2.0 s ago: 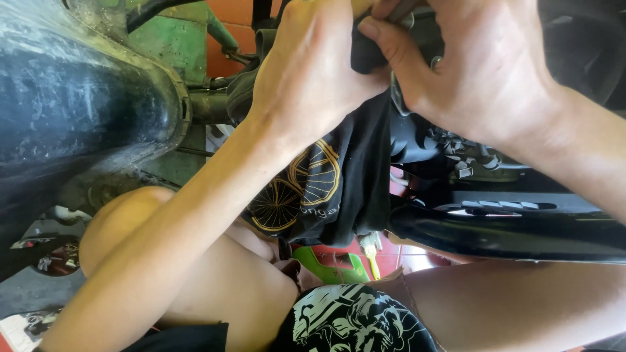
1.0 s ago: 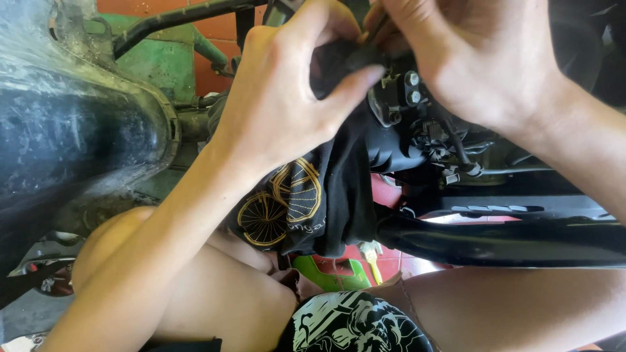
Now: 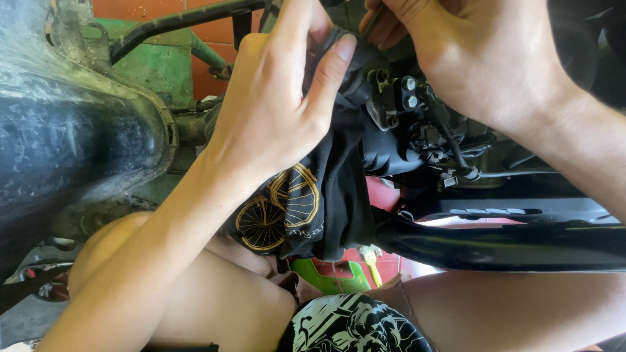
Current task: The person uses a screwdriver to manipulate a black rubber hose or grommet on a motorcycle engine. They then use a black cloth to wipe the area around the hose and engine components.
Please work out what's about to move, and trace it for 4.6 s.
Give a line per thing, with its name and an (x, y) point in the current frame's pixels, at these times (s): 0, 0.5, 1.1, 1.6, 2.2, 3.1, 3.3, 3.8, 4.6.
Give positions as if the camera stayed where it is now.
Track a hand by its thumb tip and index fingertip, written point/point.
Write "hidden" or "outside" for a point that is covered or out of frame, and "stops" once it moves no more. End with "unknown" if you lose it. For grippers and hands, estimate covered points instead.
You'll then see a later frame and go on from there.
wooden-handled screwdriver: (374, 22) (359, 38) (357, 50) (373, 16) (375, 13) (365, 19) (366, 16) (374, 12) hidden
black cloth with yellow bicycle print: (315, 171) (316, 172) (312, 173) (329, 185) (337, 180) (344, 177) (346, 176) (344, 176) (348, 166)
left hand: (347, 39)/(325, 47) (330, 45)/(315, 55) (334, 53)/(310, 91) (380, 121)/(324, 50) (369, 94)/(325, 47) (355, 75)/(325, 50) (360, 85)/(325, 49) (359, 97)/(324, 54) (360, 88)/(320, 42)
right hand: outside/(377, 16) (358, 13)/(369, 40) (362, 22)/(357, 44) (350, 29)/(363, 44) (363, 25)/(364, 36) (346, 37)/(354, 57) (348, 40)/(357, 45) (355, 28)/(362, 38) unknown

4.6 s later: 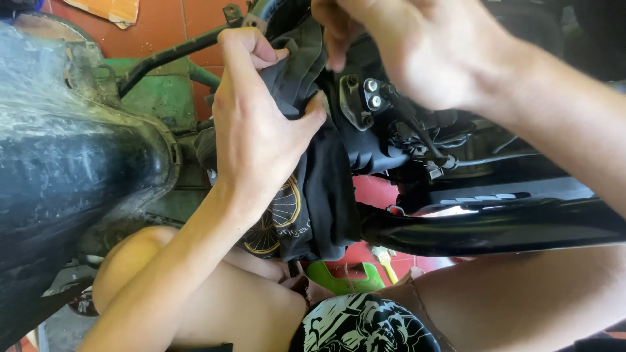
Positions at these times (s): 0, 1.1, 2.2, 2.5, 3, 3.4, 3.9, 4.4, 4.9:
wooden-handled screwdriver: hidden outside outside outside outside outside outside (314, 25) (313, 17)
black cloth with yellow bicycle print: (311, 171) (315, 161) (310, 159) (313, 160) (311, 162) (313, 161) (310, 164) (314, 159) (314, 153)
left hand: (316, 99)/(265, 65) (316, 108)/(279, 65) (320, 98)/(269, 46) (322, 99)/(279, 57) (320, 98)/(279, 58) (322, 100)/(273, 49) (320, 98)/(273, 51) (322, 99)/(260, 62) (328, 84)/(261, 48)

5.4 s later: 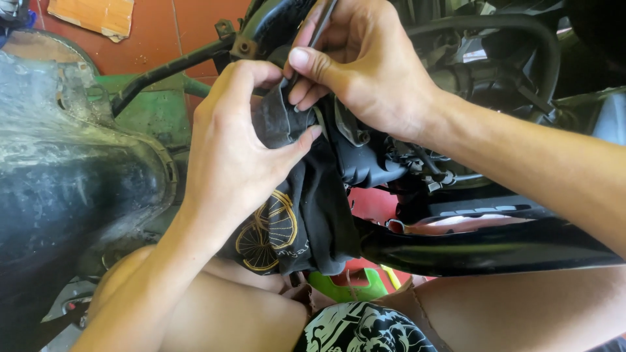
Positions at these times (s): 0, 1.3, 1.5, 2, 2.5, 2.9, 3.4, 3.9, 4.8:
wooden-handled screwdriver: (320, 27) (305, 48) (308, 47) (311, 48) (308, 30) (314, 19) (312, 21) (312, 25) (311, 28)
black cloth with yellow bicycle print: (301, 182) (297, 197) (299, 194) (306, 195) (301, 194) (303, 191) (298, 192) stops
left hand: (315, 130)/(280, 83) (323, 149)/(265, 81) (310, 128)/(257, 85) (310, 129)/(259, 96) (316, 123)/(259, 92) (315, 124)/(256, 89) (315, 123)/(252, 93) (315, 124)/(255, 95) (314, 116)/(257, 102)
right hand: (286, 54)/(302, 58) (279, 64)/(296, 65) (281, 66)/(298, 68) (283, 69)/(296, 75) (277, 70)/(293, 64) (286, 57)/(299, 57) (284, 60)/(301, 60) (284, 64)/(304, 69) (287, 58)/(295, 52)

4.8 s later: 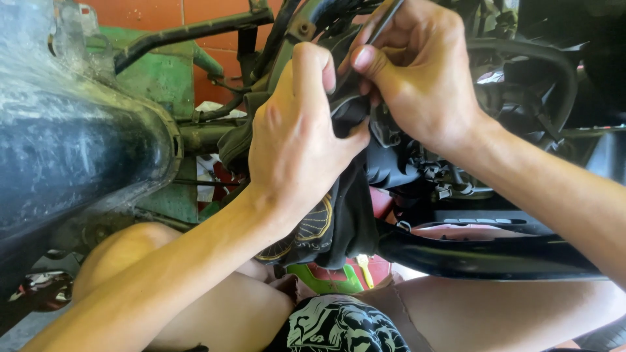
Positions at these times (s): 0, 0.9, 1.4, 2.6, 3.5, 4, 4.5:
wooden-handled screwdriver: (383, 23) outside outside outside outside outside outside
black cloth with yellow bicycle print: (342, 190) (334, 168) (336, 172) (341, 179) stops
left hand: (365, 113)/(323, 90) (335, 65)/(307, 84) (355, 84)/(316, 79) (350, 123)/(322, 80) (353, 118)/(315, 97) (352, 119)/(313, 95) (349, 117)/(310, 95)
right hand: (348, 49)/(360, 45) (361, 14)/(376, 26) (363, 13)/(379, 28) (341, 49)/(363, 42) (349, 46)/(370, 54) (348, 45)/(369, 55) (347, 50)/(358, 64)

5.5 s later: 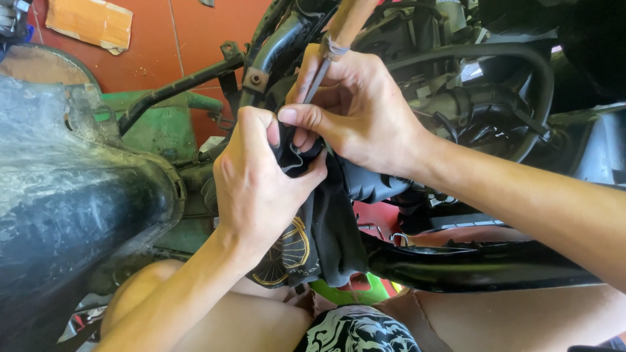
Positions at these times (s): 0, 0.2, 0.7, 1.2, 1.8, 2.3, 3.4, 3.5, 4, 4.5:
right hand: (279, 113)/(301, 116) (279, 109)/(304, 116) (285, 92)/(312, 94) (292, 87)/(308, 84) (292, 82)/(312, 88) (294, 77)/(310, 80) (284, 92)/(311, 92) (285, 90)/(309, 92) stops

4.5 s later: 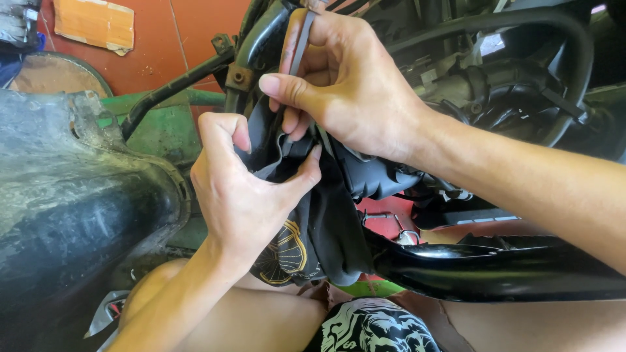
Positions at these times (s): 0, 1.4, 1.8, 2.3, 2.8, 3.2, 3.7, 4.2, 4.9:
wooden-handled screwdriver: (302, 41) (300, 41) (297, 37) (298, 35) (294, 39) (302, 28) (299, 20) (306, 14) (308, 8)
black cloth with yellow bicycle print: (313, 205) (312, 206) (310, 207) (312, 205) (310, 208) (303, 210) (282, 209) (273, 210) (276, 208)
left hand: (313, 150)/(241, 149) (315, 152)/(242, 151) (318, 154)/(244, 149) (318, 153)/(243, 149) (318, 156)/(245, 151) (316, 157)/(246, 150) (257, 136)/(247, 129) (240, 137)/(247, 132) (248, 139)/(250, 127)
right hand: (261, 82)/(287, 80) (260, 79)/(282, 83) (254, 84)/(281, 86) (251, 89)/(291, 87) (256, 97)/(293, 86) (260, 90)/(280, 83) (261, 71)/(290, 74) (263, 70)/(285, 69) (265, 67)/(280, 59)

